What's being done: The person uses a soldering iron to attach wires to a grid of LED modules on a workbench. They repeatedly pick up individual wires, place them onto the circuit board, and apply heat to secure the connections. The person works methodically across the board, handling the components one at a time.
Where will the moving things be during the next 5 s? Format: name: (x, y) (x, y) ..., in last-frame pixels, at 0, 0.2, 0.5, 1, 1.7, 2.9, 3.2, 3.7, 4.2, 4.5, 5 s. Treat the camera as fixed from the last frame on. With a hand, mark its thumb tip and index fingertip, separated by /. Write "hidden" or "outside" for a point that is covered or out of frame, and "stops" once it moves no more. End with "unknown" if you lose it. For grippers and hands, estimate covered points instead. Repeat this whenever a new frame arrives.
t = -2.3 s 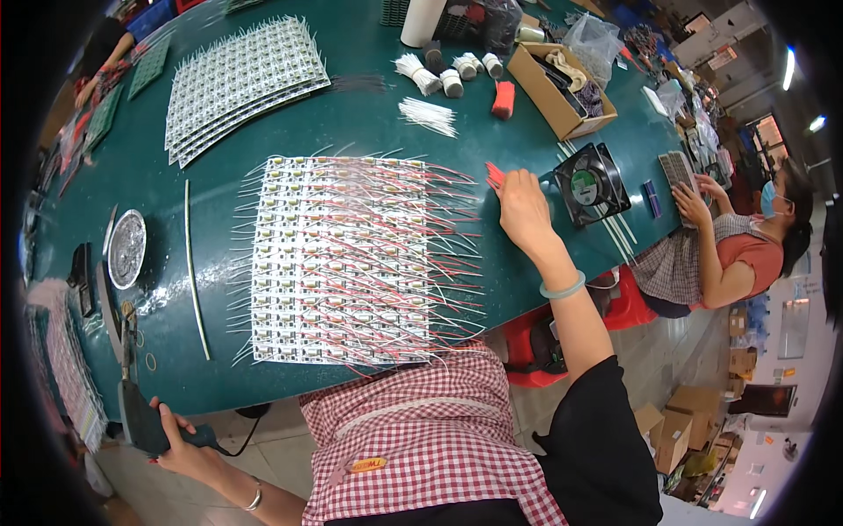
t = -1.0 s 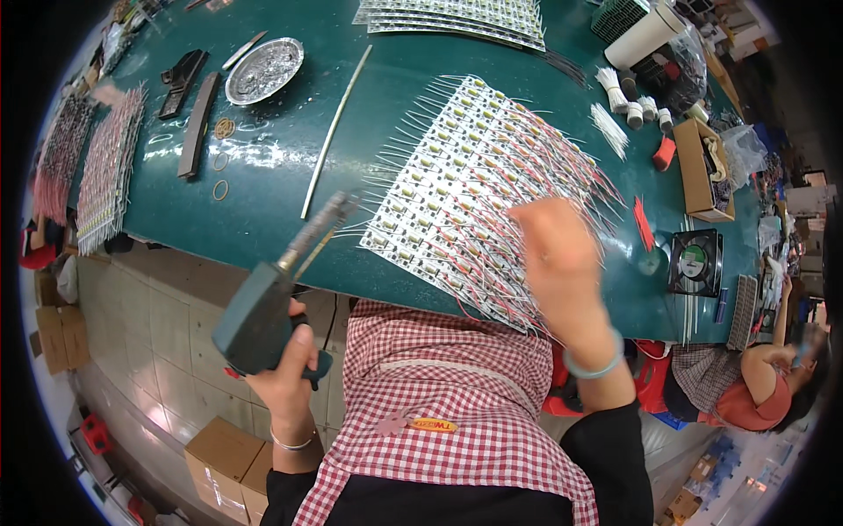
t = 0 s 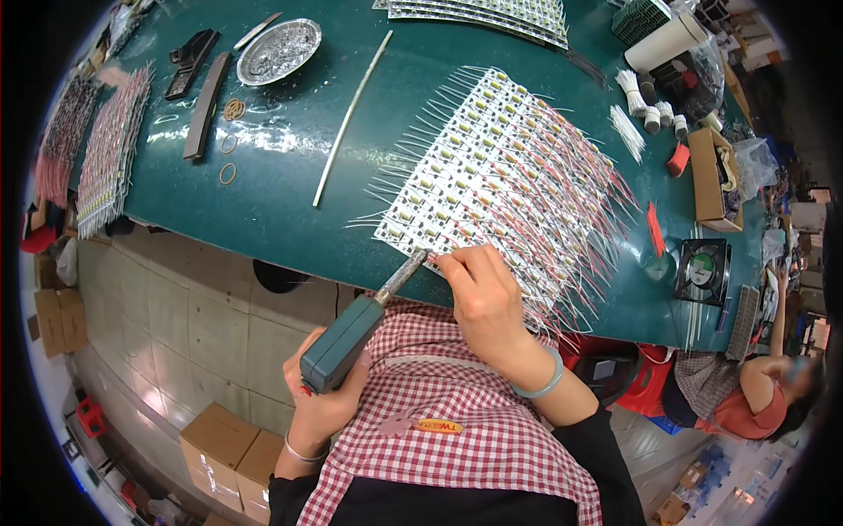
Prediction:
dark green soldering gun: (356, 323) (356, 325) (345, 332) (305, 309) (290, 261) (307, 188) (303, 174) (301, 178) (399, 113) (387, 87) (446, 111)
small bunch of white wires: hidden hidden hidden hidden hidden hidden hidden (629, 128) (533, 117) (531, 120) (536, 105)
left hand: (363, 356)/(355, 344) (362, 356)/(355, 346) (356, 362)/(347, 348) (329, 343)/(313, 317) (314, 298)/(293, 268) (333, 226)/(312, 196) (324, 208)/(302, 177) (323, 214)/(302, 184) (418, 169)/(401, 105) (430, 141)/(394, 99) (454, 153)/(438, 119)
right hand: (452, 279)/(444, 259) (452, 278)/(444, 258) (452, 278)/(444, 258) (459, 285)/(450, 264) (653, 206)/(653, 200) (626, 131)/(624, 123) (630, 129)/(628, 120) (642, 139)/(636, 127) (565, 120)/(564, 116) (563, 124)/(559, 117) (543, 132)/(535, 110)

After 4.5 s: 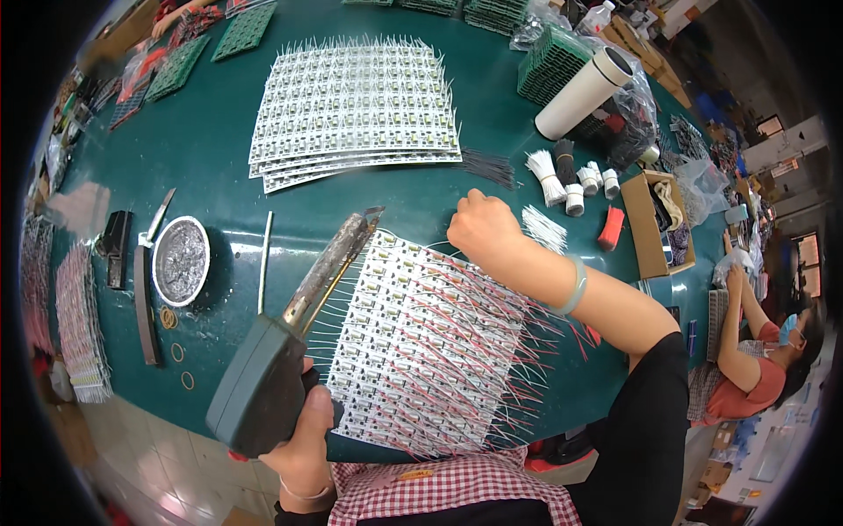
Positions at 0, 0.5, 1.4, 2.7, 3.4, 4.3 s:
dark green soldering gun: (274, 348) (338, 316) (378, 314) (275, 350) (281, 332) (364, 333)
small bunch of white wires: (440, 243) (435, 246) (435, 248) (437, 249) (444, 250) (426, 269)
left hand: (324, 394)/(284, 355) (355, 361)/(332, 332) (384, 346)/(374, 344) (296, 373)/(268, 351) (316, 371)/(278, 336) (373, 366)/(363, 354)
right hand: (474, 238)/(469, 231) (447, 274)/(434, 257) (446, 278)/(435, 257) (449, 279)/(436, 257) (458, 279)/(448, 260) (442, 291)/(429, 274)

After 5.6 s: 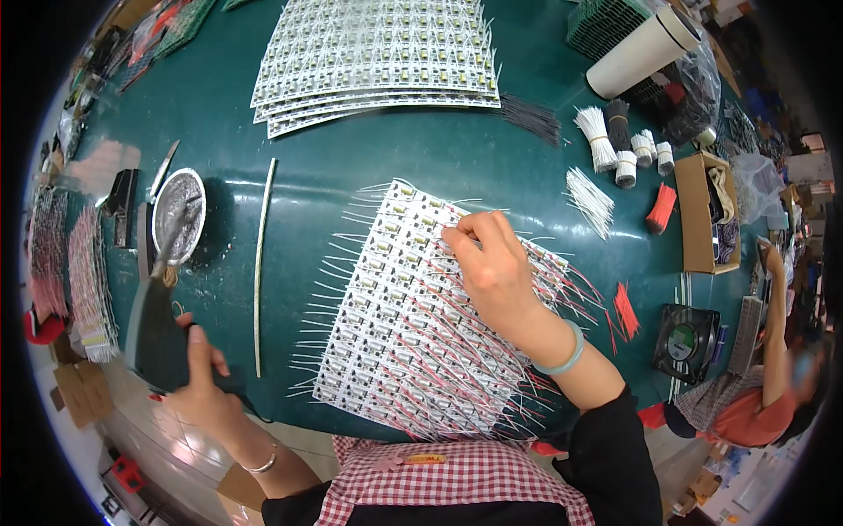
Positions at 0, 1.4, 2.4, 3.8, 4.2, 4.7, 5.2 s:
dark green soldering gun: (155, 302) (356, 323) (348, 330) (363, 336) (343, 345) (337, 349) (350, 357)
small bunch of white wires: (449, 227) (447, 247) (445, 246) (437, 263) (437, 263) (432, 280) (430, 280)
left hand: (196, 329)/(181, 315) (369, 363)/(357, 349) (363, 364)/(351, 349) (367, 370)/(359, 363) (356, 379)/(345, 365) (352, 383)/(339, 367) (358, 391)/(350, 376)
right hand: (464, 256)/(452, 235) (460, 269)/(449, 252) (459, 272)/(446, 252) (453, 285)/(440, 270) (455, 285)/(440, 269) (446, 302)/(436, 290) (444, 299)/(435, 290)

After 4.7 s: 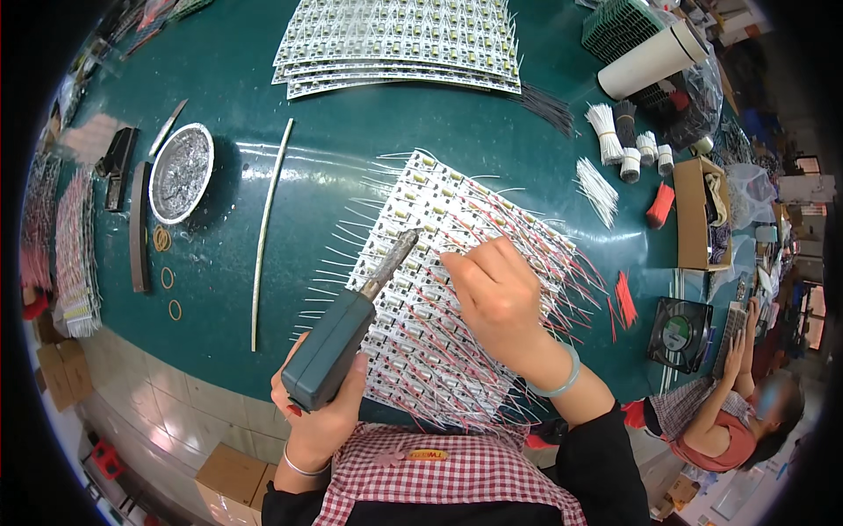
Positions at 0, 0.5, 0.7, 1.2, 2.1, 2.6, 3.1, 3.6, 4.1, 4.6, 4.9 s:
dark green soldering gun: (344, 321) (356, 330) (355, 329) (357, 329) (338, 337) (336, 341) (344, 345) (354, 341) (333, 346) (330, 351) (337, 358)
small bunch of white wires: (447, 252) (442, 254) (442, 252) (444, 253) (443, 252) (436, 273) (435, 271) (434, 270) (434, 270) (433, 281) (429, 280)
left hand: (358, 358)/(345, 340) (363, 367)/(356, 351) (361, 368)/(353, 353) (362, 366)/(355, 353) (353, 375)/(341, 357) (352, 377)/(338, 360) (353, 381)/(343, 365) (360, 378)/(349, 369) (348, 383)/(336, 366) (344, 386)/(331, 371) (346, 391)/(336, 372)
right hand: (459, 277)/(451, 262) (455, 274)/(448, 263) (456, 273)/(448, 262) (454, 273)/(448, 263) (453, 273)/(447, 263) (451, 291)/(442, 283) (448, 289)/(438, 280) (448, 289)/(440, 279) (448, 288)/(439, 277) (444, 294)/(438, 291) (441, 288)/(436, 288)

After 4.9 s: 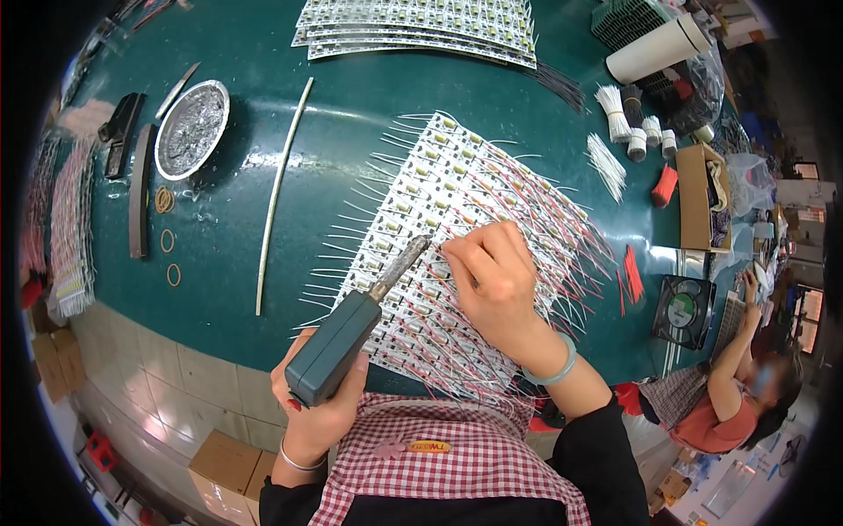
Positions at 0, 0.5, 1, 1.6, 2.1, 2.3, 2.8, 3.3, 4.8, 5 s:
dark green soldering gun: (349, 321) (352, 325) (345, 329) (343, 331) (126, 276) (235, 325) (345, 330) (156, 342) (195, 298) (203, 304)
left hand: (358, 357)/(347, 336) (359, 359)/(350, 346) (353, 359)/(346, 347) (351, 361)/(343, 348) (156, 297)/(139, 289) (271, 353)/(234, 325) (354, 359)/(347, 347) (207, 356)/(172, 339) (234, 322)/(214, 306) (245, 332)/(221, 310)
right hand: (458, 250)/(455, 248) (453, 259)/(452, 257) (451, 261)/(450, 256) (453, 262)/(450, 259) (451, 260)/(448, 259) (450, 259)/(453, 258) (446, 256)/(450, 257) (450, 256)/(455, 259) (595, 166)/(596, 165) (600, 168)/(601, 165)

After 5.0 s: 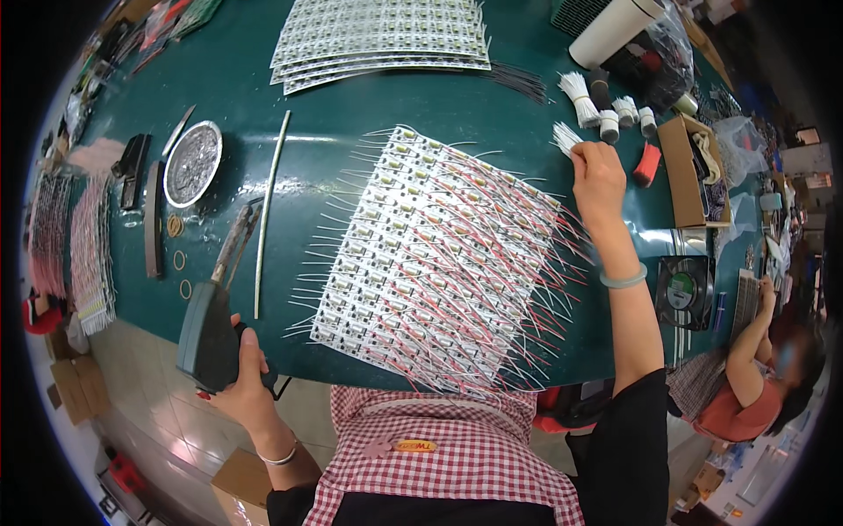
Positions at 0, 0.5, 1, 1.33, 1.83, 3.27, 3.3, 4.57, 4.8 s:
dark green soldering gun: (211, 309) (221, 315) (256, 321) (261, 317) (274, 312) (322, 336) (323, 336) (323, 348) (315, 347)
small bunch of white wires: hidden hidden (540, 163) (542, 154) (550, 160) (410, 265) stops
left hand: (246, 332)/(226, 315) (257, 341)/(235, 323) (287, 350)/(264, 327) (294, 349)/(271, 325) (302, 348)/(281, 323) (338, 371)/(323, 357) (339, 371)/(325, 358) (335, 373)/(324, 365) (330, 372)/(316, 359)
right hand: (576, 155)/(575, 152) (587, 166)/(578, 156) (558, 177)/(550, 168) (556, 173)/(552, 169) (561, 178)/(560, 173) (427, 287)/(412, 273) stops

